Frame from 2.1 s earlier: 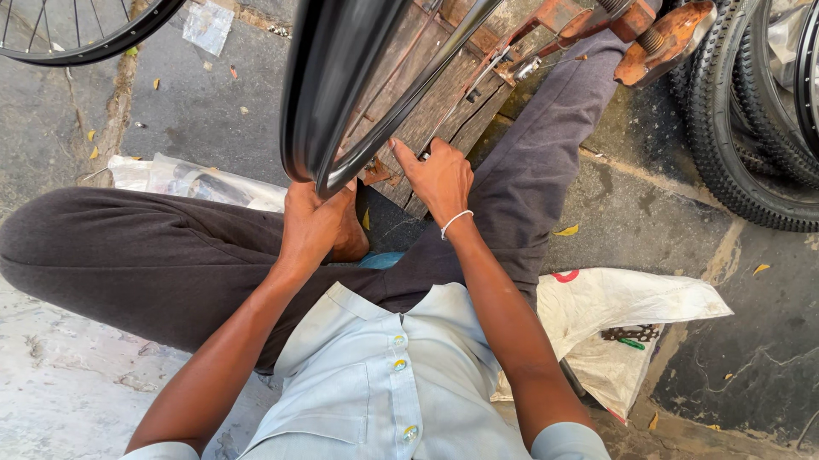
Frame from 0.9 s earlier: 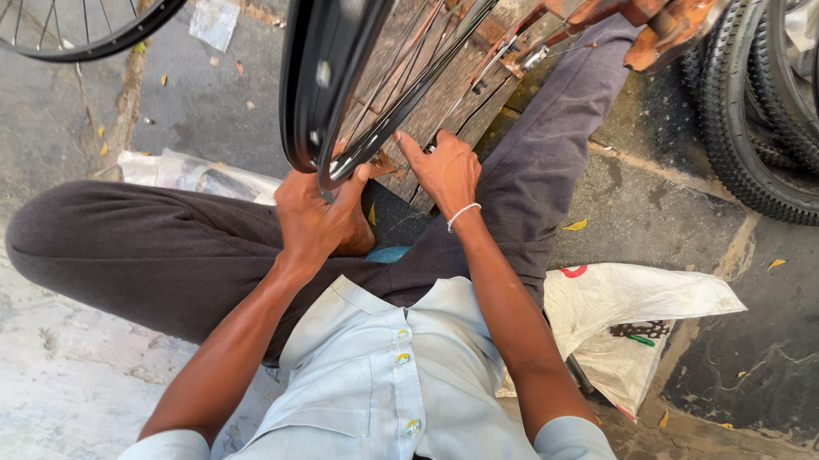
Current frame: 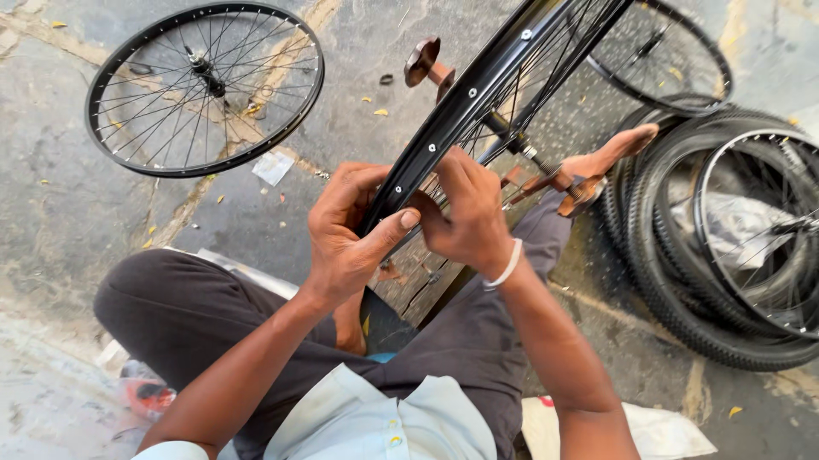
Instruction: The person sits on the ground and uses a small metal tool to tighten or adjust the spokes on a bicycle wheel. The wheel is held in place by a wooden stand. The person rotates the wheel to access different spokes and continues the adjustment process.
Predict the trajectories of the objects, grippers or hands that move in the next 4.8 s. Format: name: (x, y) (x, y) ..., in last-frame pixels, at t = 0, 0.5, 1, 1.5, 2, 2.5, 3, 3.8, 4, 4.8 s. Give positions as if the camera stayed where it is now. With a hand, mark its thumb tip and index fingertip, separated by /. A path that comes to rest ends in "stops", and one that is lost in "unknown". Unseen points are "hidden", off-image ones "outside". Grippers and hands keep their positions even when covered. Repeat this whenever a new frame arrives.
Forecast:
small round metal spoke wrench: hidden (432, 192) (427, 190) (422, 188) (430, 167) (439, 144) (452, 160) (473, 186) (479, 192) hidden
left hand: (416, 215)/(399, 172) (407, 210)/(388, 161) (410, 213)/(392, 174) (411, 212)/(388, 160) (444, 188)/(417, 121) (433, 185)/(417, 140) (440, 202)/(422, 158) (438, 211)/(434, 155) (446, 208)/(435, 148) (434, 215)/(405, 147)
right hand: (414, 192)/(417, 163) (416, 199)/(417, 160) (414, 199)/(390, 163) (415, 183)/(422, 160) (446, 156)/(466, 122) (417, 173)/(427, 110) (428, 183)/(434, 128) (423, 197)/(449, 168) (441, 179)/(450, 135) (458, 159)/(465, 147)

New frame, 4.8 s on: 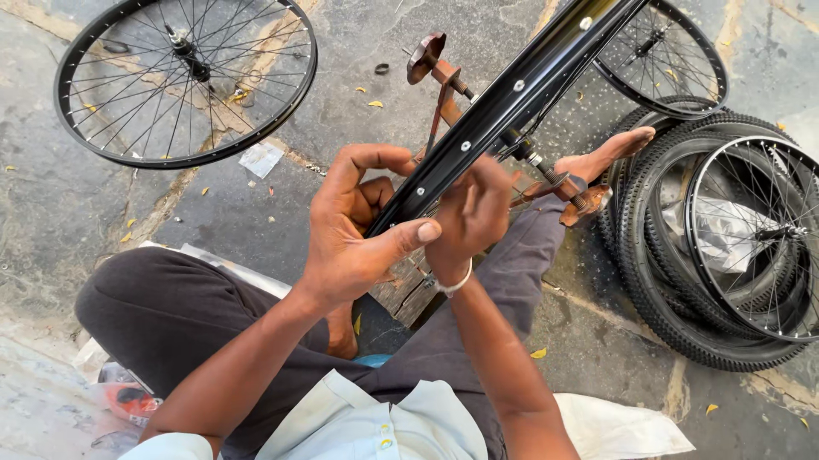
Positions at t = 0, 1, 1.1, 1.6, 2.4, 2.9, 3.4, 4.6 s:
black spoked bicycle wheel: (502, 115) (510, 127) (509, 127) (523, 140) (518, 147) (519, 150) (518, 150) (366, 223)
small round metal spoke wrench: hidden (454, 199) (453, 202) (505, 175) (457, 176) (456, 176) (460, 171) hidden
left hand: (434, 230)/(404, 159) (436, 220)/(415, 160) (436, 220)/(418, 161) (442, 183)/(428, 139) (443, 167)/(433, 150) (437, 171)/(428, 153) (440, 164)/(429, 156) (334, 266)/(338, 266)
right hand: (455, 169)/(463, 157) (419, 171)/(447, 163) (423, 179)/(450, 167) (480, 183)/(507, 169) (437, 187)/(466, 153) (466, 182)/(453, 169) (449, 185)/(452, 161) (394, 257)/(419, 279)

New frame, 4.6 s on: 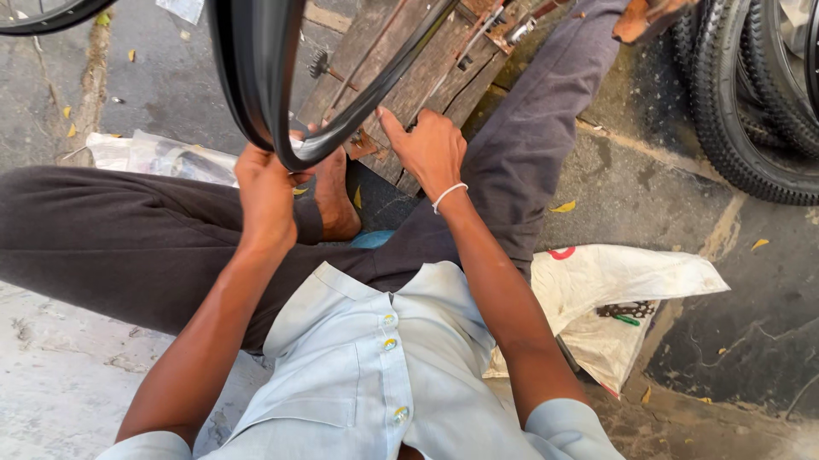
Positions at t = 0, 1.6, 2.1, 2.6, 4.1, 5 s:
black spoked bicycle wheel: (326, 64) (384, 108) (341, 66) (362, 51) outside outside
left hand: (293, 137)/(299, 137) (178, 75)/(142, 55) (340, 153)/(317, 127) (328, 170)/(307, 142) (364, 84)/outside (373, 101)/outside
right hand: (381, 112)/(420, 138) (390, 118)/(426, 141) (386, 119)/(423, 140) (419, 112)/(440, 110) outside (329, 5)/outside

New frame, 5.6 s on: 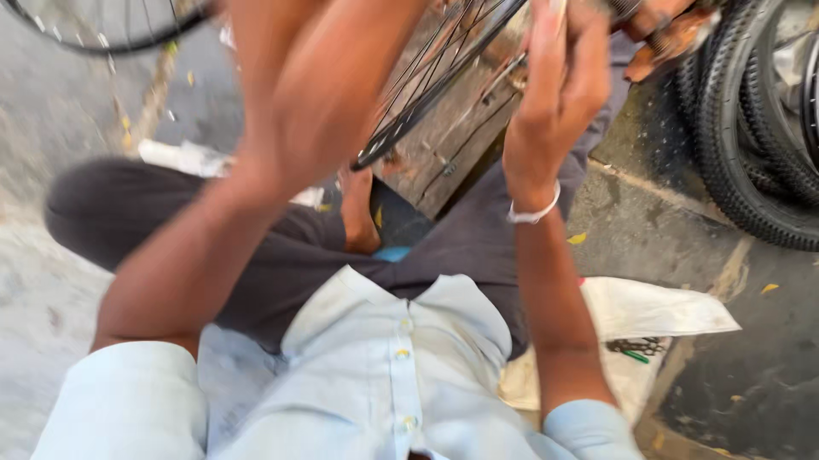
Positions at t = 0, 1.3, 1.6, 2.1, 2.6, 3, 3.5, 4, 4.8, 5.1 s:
black spoked bicycle wheel: (435, 70) (360, 121) (359, 122) (359, 122) (363, 117) (358, 105) (362, 113) (366, 119) outside outside
left hand: (355, 55)/(367, 64) (355, 170)/(360, 179) (364, 179)/(362, 178) (369, 183)/(356, 162) (373, 178)/(360, 156) (357, 173)/(340, 155) (326, 117)/(300, 81) (380, 169)/(365, 151) (350, 105)/(309, 27) (347, 95)/(305, 6)
right hand: (541, 40)/(527, 56) (397, 152)/(430, 175) (398, 152)/(431, 176) (398, 152)/(429, 177) (399, 151)/(430, 174) (400, 150)/(433, 169) (403, 152)/(435, 173) (403, 152)/(434, 173) (351, 92)/outside (330, 39)/outside

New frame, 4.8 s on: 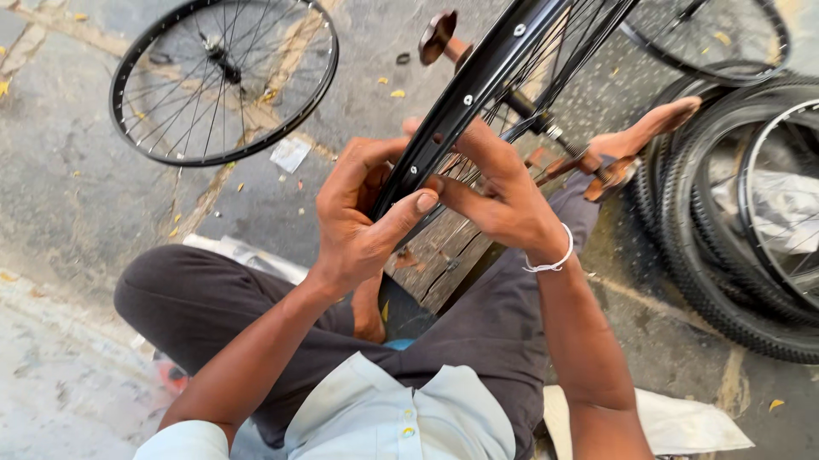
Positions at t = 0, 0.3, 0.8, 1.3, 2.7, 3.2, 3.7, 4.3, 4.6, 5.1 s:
black spoked bicycle wheel: (505, 96) (507, 93) (510, 86) (509, 101) (452, 187) (425, 190) (411, 198) (413, 198) (414, 196) (433, 182)
small round metal spoke wrench: hidden hidden hidden hidden (535, 182) (439, 246) stops
left hand: (429, 198)/(410, 153) (428, 192)/(409, 142) (438, 187)/(427, 148) (430, 186)/(425, 129) (405, 192)/(418, 193) (346, 214)/(355, 221) (382, 250)/(389, 252) (408, 250)/(395, 231) (408, 250)/(398, 234) (409, 221)/(387, 192)
right hand: (427, 191)/(418, 132) (416, 158)/(442, 140) (457, 173)/(439, 123) (422, 191)/(433, 155) (525, 203)/(525, 194) (428, 242)/(444, 237) stops

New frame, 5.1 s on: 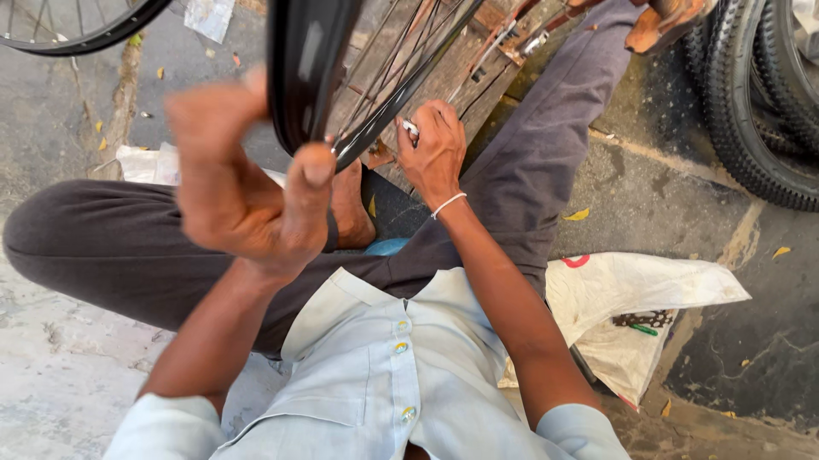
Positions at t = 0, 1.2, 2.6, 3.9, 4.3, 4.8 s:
black spoked bicycle wheel: (365, 66) (381, 63) hidden outside outside (410, 3)
small round metal spoke wrench: (409, 129) (404, 126) outside (424, 24) outside (490, 101)
left hand: (331, 152)/(278, 99) (352, 180)/(315, 144) (278, 85)/outside (342, 4)/outside outside (253, 74)/(265, 79)
right hand: (398, 123)/(415, 131) (400, 146)/(417, 129) (442, 20)/outside (387, 91)/outside (443, 3)/outside (476, 113)/(479, 117)

